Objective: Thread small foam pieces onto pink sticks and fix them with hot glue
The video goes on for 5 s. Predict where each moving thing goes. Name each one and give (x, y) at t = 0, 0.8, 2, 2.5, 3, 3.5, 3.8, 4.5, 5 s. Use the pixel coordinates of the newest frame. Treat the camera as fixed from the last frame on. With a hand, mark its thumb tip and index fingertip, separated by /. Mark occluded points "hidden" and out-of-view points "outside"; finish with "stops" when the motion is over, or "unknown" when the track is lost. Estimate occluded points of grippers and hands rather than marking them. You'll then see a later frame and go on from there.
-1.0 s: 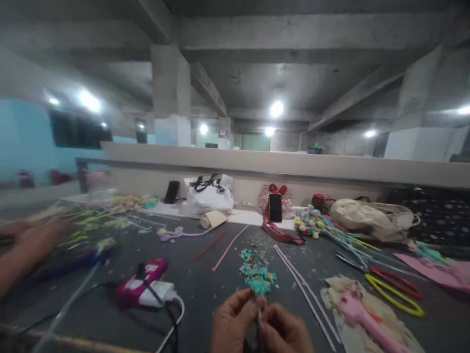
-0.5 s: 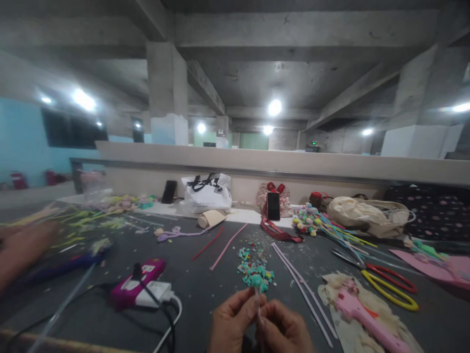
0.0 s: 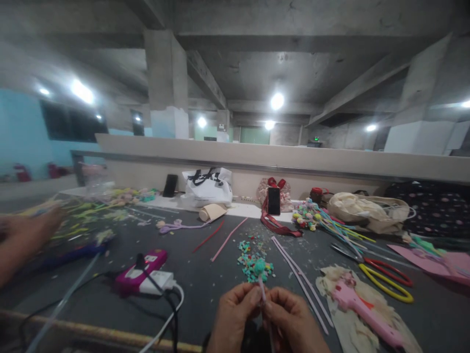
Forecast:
pink stick with teal foam flower head: (267, 316) (243, 317) (241, 315) (246, 315) (245, 313) (252, 313) (256, 315) (265, 319) (261, 319)
small teal foam piece: hidden hidden hidden hidden hidden hidden (280, 275) (269, 286) (263, 286)
left hand: (262, 289)/(264, 296) (240, 274)/(240, 277) (240, 274)/(242, 281) (243, 277)/(246, 287) (242, 277)/(246, 285) (251, 277)/(253, 285) (255, 277)/(257, 288) (263, 283)/(265, 291) (259, 283)/(261, 294)
right hand: (265, 303)/(267, 315) (290, 296)/(292, 303) (278, 273)/(275, 278) (276, 279)/(270, 277) (281, 266)/(277, 269) (281, 267)/(279, 272) (287, 279)/(281, 273) (271, 287)/(274, 291) (264, 288)/(267, 292)

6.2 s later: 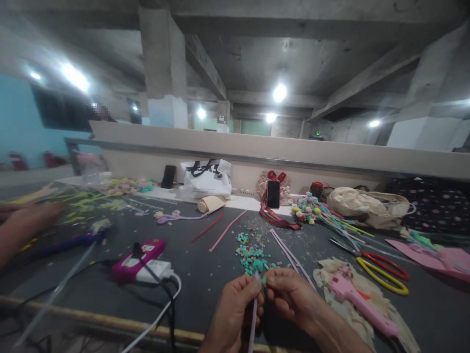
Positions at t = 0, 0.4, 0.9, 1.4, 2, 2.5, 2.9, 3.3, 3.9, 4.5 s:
pink stick with teal foam flower head: (255, 314) (259, 307) (263, 305) (263, 310) (261, 312) (263, 318) (312, 325) (344, 309) (346, 302) (347, 296)
pink hot glue gun: (355, 298) (355, 298) (355, 298) (355, 298) (355, 298) (355, 298) (354, 295) (374, 286) (412, 280) (433, 281)
small teal foam piece: (264, 281) (262, 275) (268, 280) (269, 281) (266, 284) (270, 288) hidden hidden hidden hidden
left hand: (263, 279)/(264, 297) (261, 275)/(261, 290) (266, 279)/(264, 292) (267, 282)/(268, 292) (265, 281)/(266, 302) (269, 283)/(267, 306) (317, 297)/(313, 317) (338, 268)/(338, 278) unknown
right hand: (269, 280)/(270, 290) (262, 280)/(264, 282) (271, 280)/(270, 285) (270, 283)/(271, 280) (269, 284)/(271, 295) (313, 293)/(316, 304) (361, 302)/(357, 287) (385, 295)/(370, 281) (425, 285)/(405, 275) (440, 293)/(414, 282)

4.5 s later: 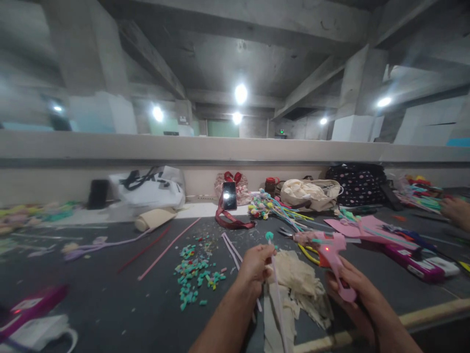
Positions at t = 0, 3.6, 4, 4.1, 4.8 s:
pink stick with teal foam flower head: (278, 288) (193, 334) (194, 340) stops
pink hot glue gun: (332, 257) hidden (251, 308) (223, 328) (223, 328)
small teal foam piece: hidden (202, 295) (207, 302) (208, 305) (217, 302)
left hand: (276, 246)/(276, 254) (196, 292)/(202, 314) (202, 297)/(205, 325) (201, 298)/(203, 328) (200, 303)/(204, 332)

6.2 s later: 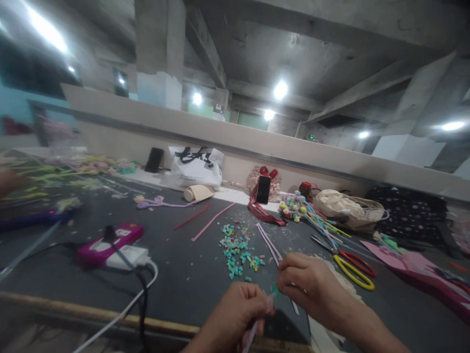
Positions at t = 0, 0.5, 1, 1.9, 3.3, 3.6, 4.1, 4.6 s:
pink stick with teal foam flower head: (254, 328) (254, 327) (250, 323) (248, 318) (246, 289) (249, 297) (260, 300) (259, 302)
left hand: (272, 308)/(269, 314) (273, 307)/(269, 315) (271, 299)/(270, 311) (266, 294)/(265, 304) (249, 263)/(248, 270) (251, 274)/(251, 281) (261, 288)/(261, 299) (258, 291)/(261, 301)
right hand: (283, 287)/(285, 300) (282, 286)/(285, 299) (297, 277)/(281, 274) (290, 301)/(279, 263) (246, 283)/(245, 295) (250, 291)/(245, 299) (267, 300)/(263, 267) (270, 291)/(262, 277)

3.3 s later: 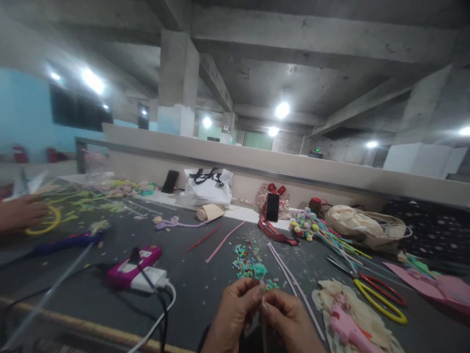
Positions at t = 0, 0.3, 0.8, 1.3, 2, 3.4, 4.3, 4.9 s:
pink stick with teal foam flower head: (263, 314) (266, 323) (278, 326) (277, 328) (277, 326) (224, 310) (232, 325) (244, 325)
small teal foam piece: hidden hidden hidden hidden hidden (262, 305) (262, 303) (261, 291)
left hand: (264, 285)/(264, 294) (267, 298)/(267, 306) (277, 313)/(279, 326) (275, 317)/(279, 327) (277, 316)/(280, 327) (236, 266)/(231, 278) (247, 274)/(244, 288) (253, 280)/(253, 302)
right hand: (263, 307)/(262, 322) (267, 316)/(262, 325) (285, 326)/(278, 290) (287, 316)/(278, 301) (281, 310)/(276, 301) (302, 292)/(307, 305) (272, 302)/(269, 310) (268, 291)/(266, 296)

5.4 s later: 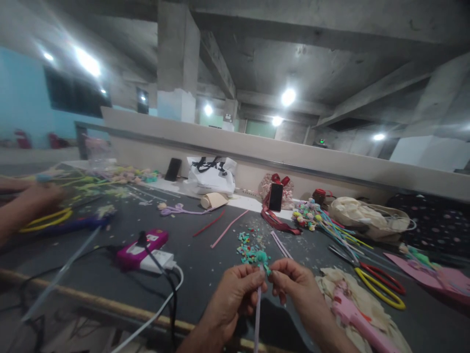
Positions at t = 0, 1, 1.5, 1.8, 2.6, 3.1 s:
pink stick with teal foam flower head: (258, 307) (263, 313) (263, 311) (262, 309) (269, 316) (327, 311)
pink hot glue gun: (354, 316) (354, 316) (354, 316) (354, 316) (347, 307) (364, 311)
small teal foam piece: (269, 273) (272, 284) (273, 281) (272, 278) (283, 288) (343, 273)
left hand: (264, 268)/(263, 288) (272, 278)/(270, 300) (273, 277)/(272, 296) (270, 276)/(268, 296) (279, 287)/(274, 299) (334, 271)/(328, 278)
right hand: (271, 274)/(270, 278) (273, 282)/(272, 288) (274, 281)/(273, 289) (275, 275)/(272, 286) (356, 310)/(350, 305) (372, 326)/(370, 328)

